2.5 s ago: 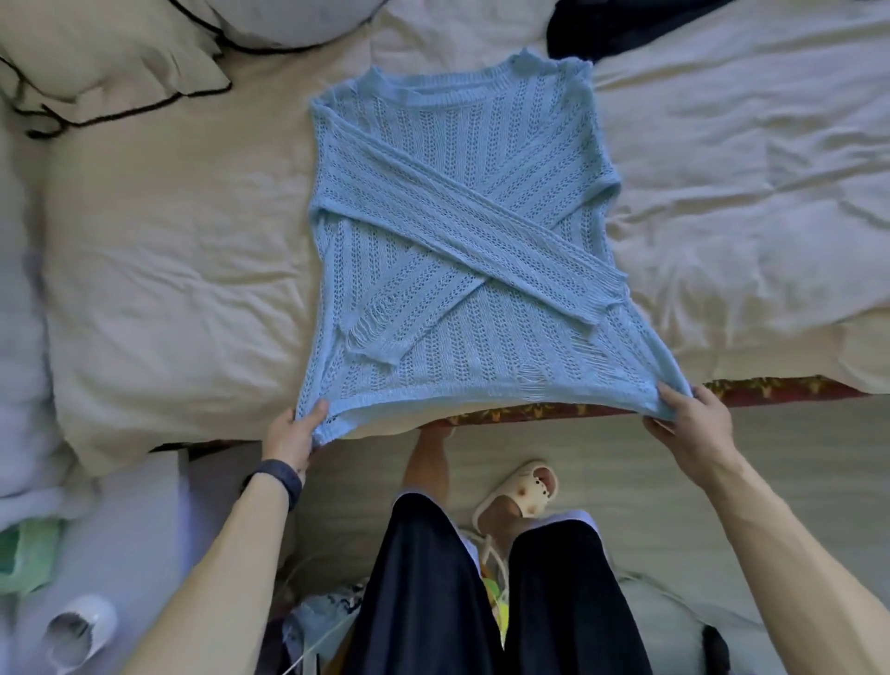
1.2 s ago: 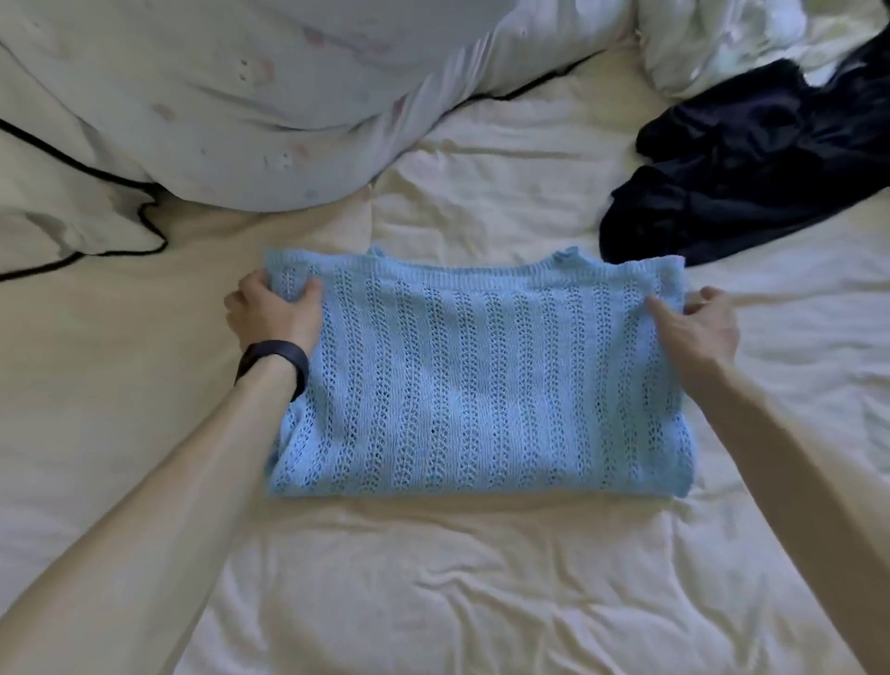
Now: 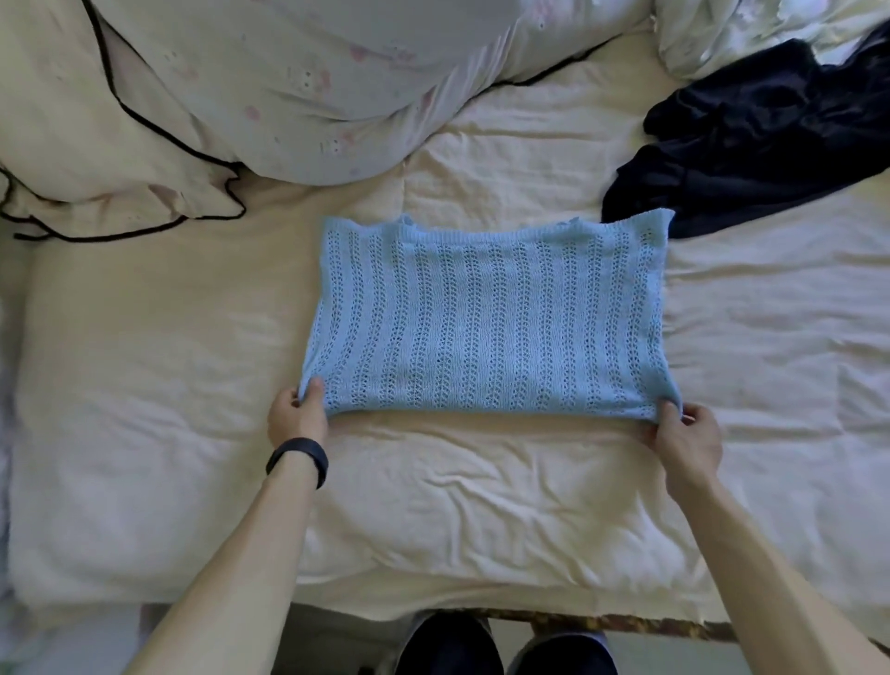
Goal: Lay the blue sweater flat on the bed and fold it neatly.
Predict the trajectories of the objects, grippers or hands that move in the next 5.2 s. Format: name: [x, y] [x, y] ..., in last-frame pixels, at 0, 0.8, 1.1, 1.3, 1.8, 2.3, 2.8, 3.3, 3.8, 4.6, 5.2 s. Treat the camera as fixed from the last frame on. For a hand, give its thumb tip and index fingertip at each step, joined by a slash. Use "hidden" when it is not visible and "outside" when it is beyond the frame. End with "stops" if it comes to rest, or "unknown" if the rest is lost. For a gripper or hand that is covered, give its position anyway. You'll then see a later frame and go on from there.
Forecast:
light blue knit sweater: [489, 323] [484, 323] [484, 323] [484, 323] [480, 315] [496, 316] [412, 314] [385, 318] [400, 316] [414, 470] [410, 533]
left hand: [314, 378]/[313, 405] [402, 282]/[387, 246] [421, 260]/[403, 220] [467, 284]/[449, 244] [654, 400]/[656, 368] [636, 372]/[640, 356] [382, 384]/[383, 373] [323, 396]/[319, 396] [344, 364]/[342, 381] [310, 540]/[301, 529] [315, 638]/[325, 587]
right hand: [663, 400]/[662, 409] [566, 294]/[594, 257] [548, 268]/[571, 231] [634, 302]/[662, 270] [717, 430]/[726, 408] [630, 267]/[631, 270] [433, 232]/[450, 210] [289, 266]/[316, 242] [439, 367]/[450, 377] [485, 553]/[498, 560] [502, 596]/[499, 577]

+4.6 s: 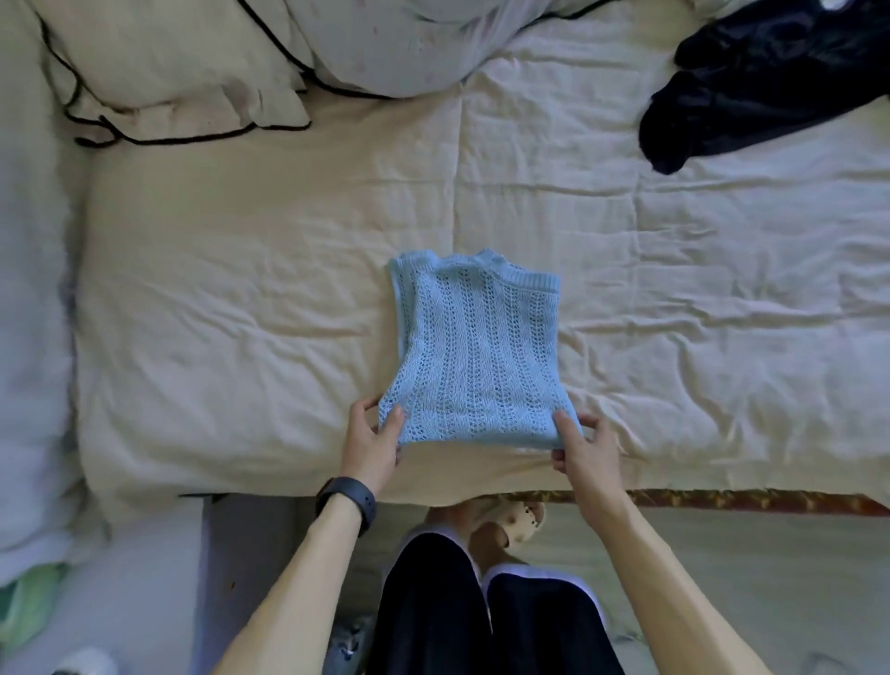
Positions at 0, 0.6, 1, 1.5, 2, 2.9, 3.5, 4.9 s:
light blue knit sweater: [480, 355] [492, 390] [485, 371] [489, 371] [527, 354] outside outside outside
left hand: [397, 404]/[384, 399] [435, 449]/[434, 416] [407, 300]/[404, 320] [446, 321]/[403, 317] [478, 316]/[469, 304] unknown
right hand: [557, 409]/[566, 419] [586, 425]/[579, 414] [574, 334]/[565, 370] [552, 357]/[561, 366] [606, 352]/[609, 334] unknown

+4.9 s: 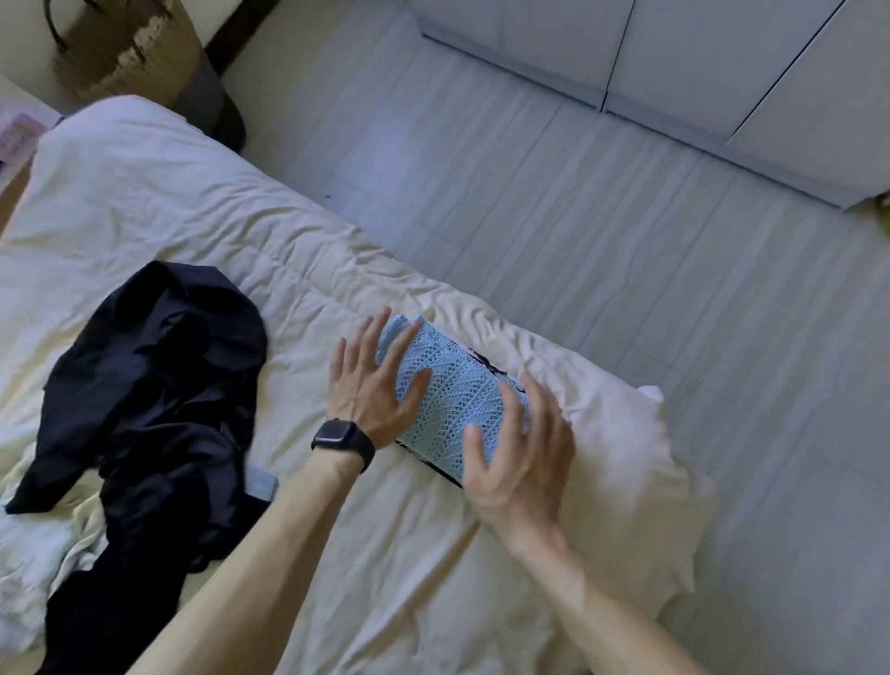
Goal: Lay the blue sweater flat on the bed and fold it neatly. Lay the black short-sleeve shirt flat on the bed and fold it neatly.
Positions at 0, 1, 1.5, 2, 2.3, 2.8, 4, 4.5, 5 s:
light blue knit sweater: [448, 397] [463, 354] stops
black short-sleeve shirt with blue cuffs: [188, 487] [188, 487] [188, 487] [188, 487] [188, 487] outside outside hidden hidden
left hand: [426, 370]/[412, 322] [453, 385]/[449, 344] [270, 583]/[253, 543] [244, 530]/[223, 503] [249, 410]/[222, 387] outside unknown
right hand: [477, 420]/[509, 383] [455, 440]/[474, 393] [337, 580]/[330, 540] [305, 512]/[287, 479] [316, 507]/[295, 475] [118, 576]/[178, 447] outside unknown

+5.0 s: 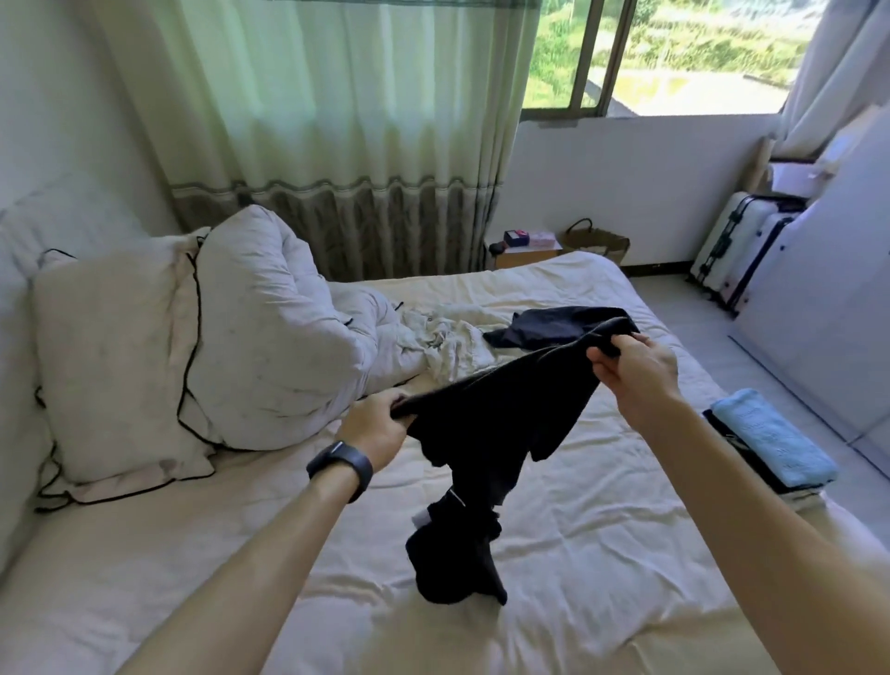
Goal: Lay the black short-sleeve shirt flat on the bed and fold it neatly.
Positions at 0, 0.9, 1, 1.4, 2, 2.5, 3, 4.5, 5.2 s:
black short-sleeve shirt with blue cuffs: [494, 438] [516, 392] [514, 435] [528, 351] [507, 554] [471, 563] [472, 558] [406, 407] [517, 445]
left hand: [411, 416]/[417, 415] [489, 238]/[493, 243] [530, 218]/[530, 228] [486, 110]/[489, 124] [505, 484]/[491, 466] [475, 443]/[441, 438] [404, 543]/[399, 501] [272, 310]/[268, 303] [516, 298]/[516, 292]
right hand: [615, 336]/[610, 334] [571, 342]/[606, 303] [515, 385]/[541, 356] [516, 364]/[516, 379] [491, 469]/[500, 472] [525, 532]/[513, 526] [541, 424]/[548, 431] [534, 331]/[534, 344] [509, 418]/[529, 394]

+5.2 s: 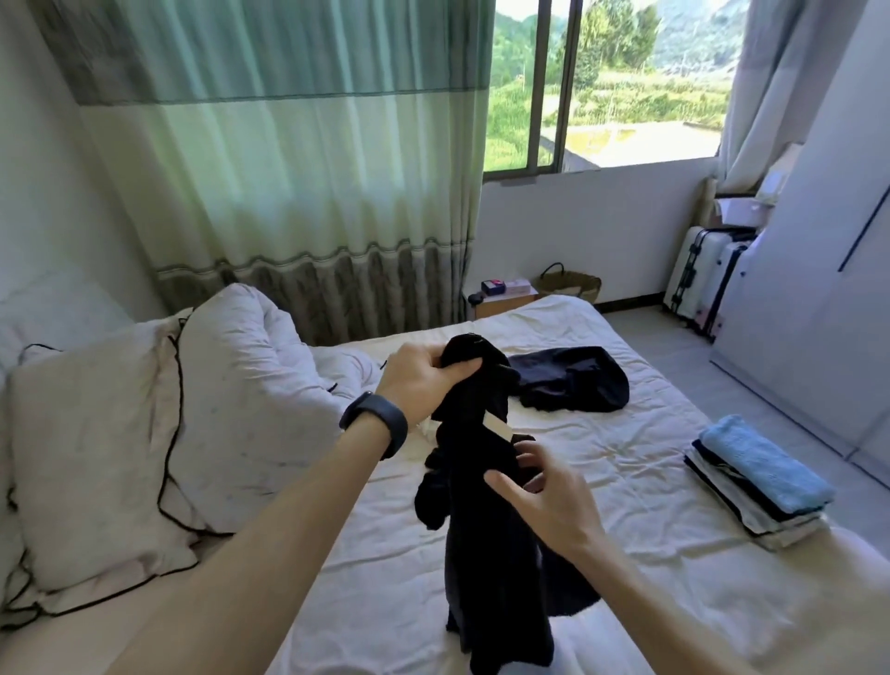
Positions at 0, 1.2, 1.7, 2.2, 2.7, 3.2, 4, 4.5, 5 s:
black short-sleeve shirt with blue cuffs: [489, 508] [422, 543] [466, 647] outside outside outside outside [437, 646] [434, 634]
left hand: [478, 360]/[479, 354] [356, 458]/[361, 500] [352, 597]/[355, 617] outside outside outside [310, 538]/[286, 592] [362, 562]/[364, 569] [365, 557]/[357, 570]
right hand: [485, 478]/[505, 449] [499, 438]/[519, 473] [543, 548]/[571, 588] [624, 606]/[651, 645] [666, 633]/[636, 633] [675, 643]/outside [500, 486]/[511, 495] [472, 520]/[476, 521] [461, 543]/[461, 531]

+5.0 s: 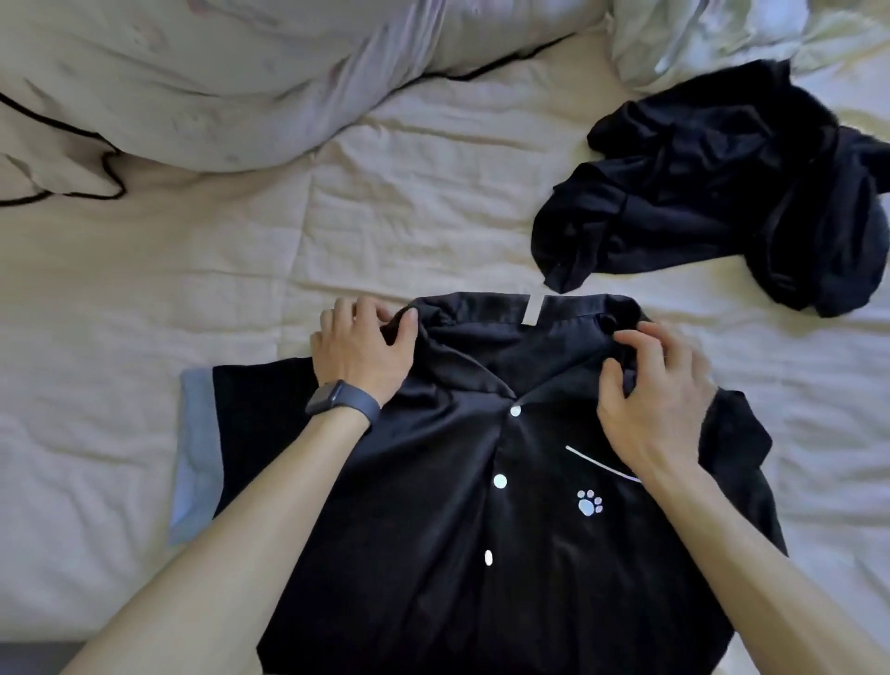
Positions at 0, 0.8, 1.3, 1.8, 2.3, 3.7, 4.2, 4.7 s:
black short-sleeve shirt with blue cuffs: [498, 487] [497, 484] [507, 447] [502, 464] [494, 482] [492, 512] [526, 511] [617, 514]
left hand: [407, 312]/[388, 325] [418, 312]/[408, 307] [446, 231]/[419, 236] [488, 561]/[502, 496] [307, 650]/[266, 631] [641, 566]/[657, 504] [675, 529]/[659, 485] [774, 355]/[777, 342]
right hand: [612, 366]/[620, 339] [636, 341]/[660, 317] [664, 273]/[671, 281] [532, 587]/[550, 526] outside [768, 519]/[751, 550] outside/[879, 531] outside

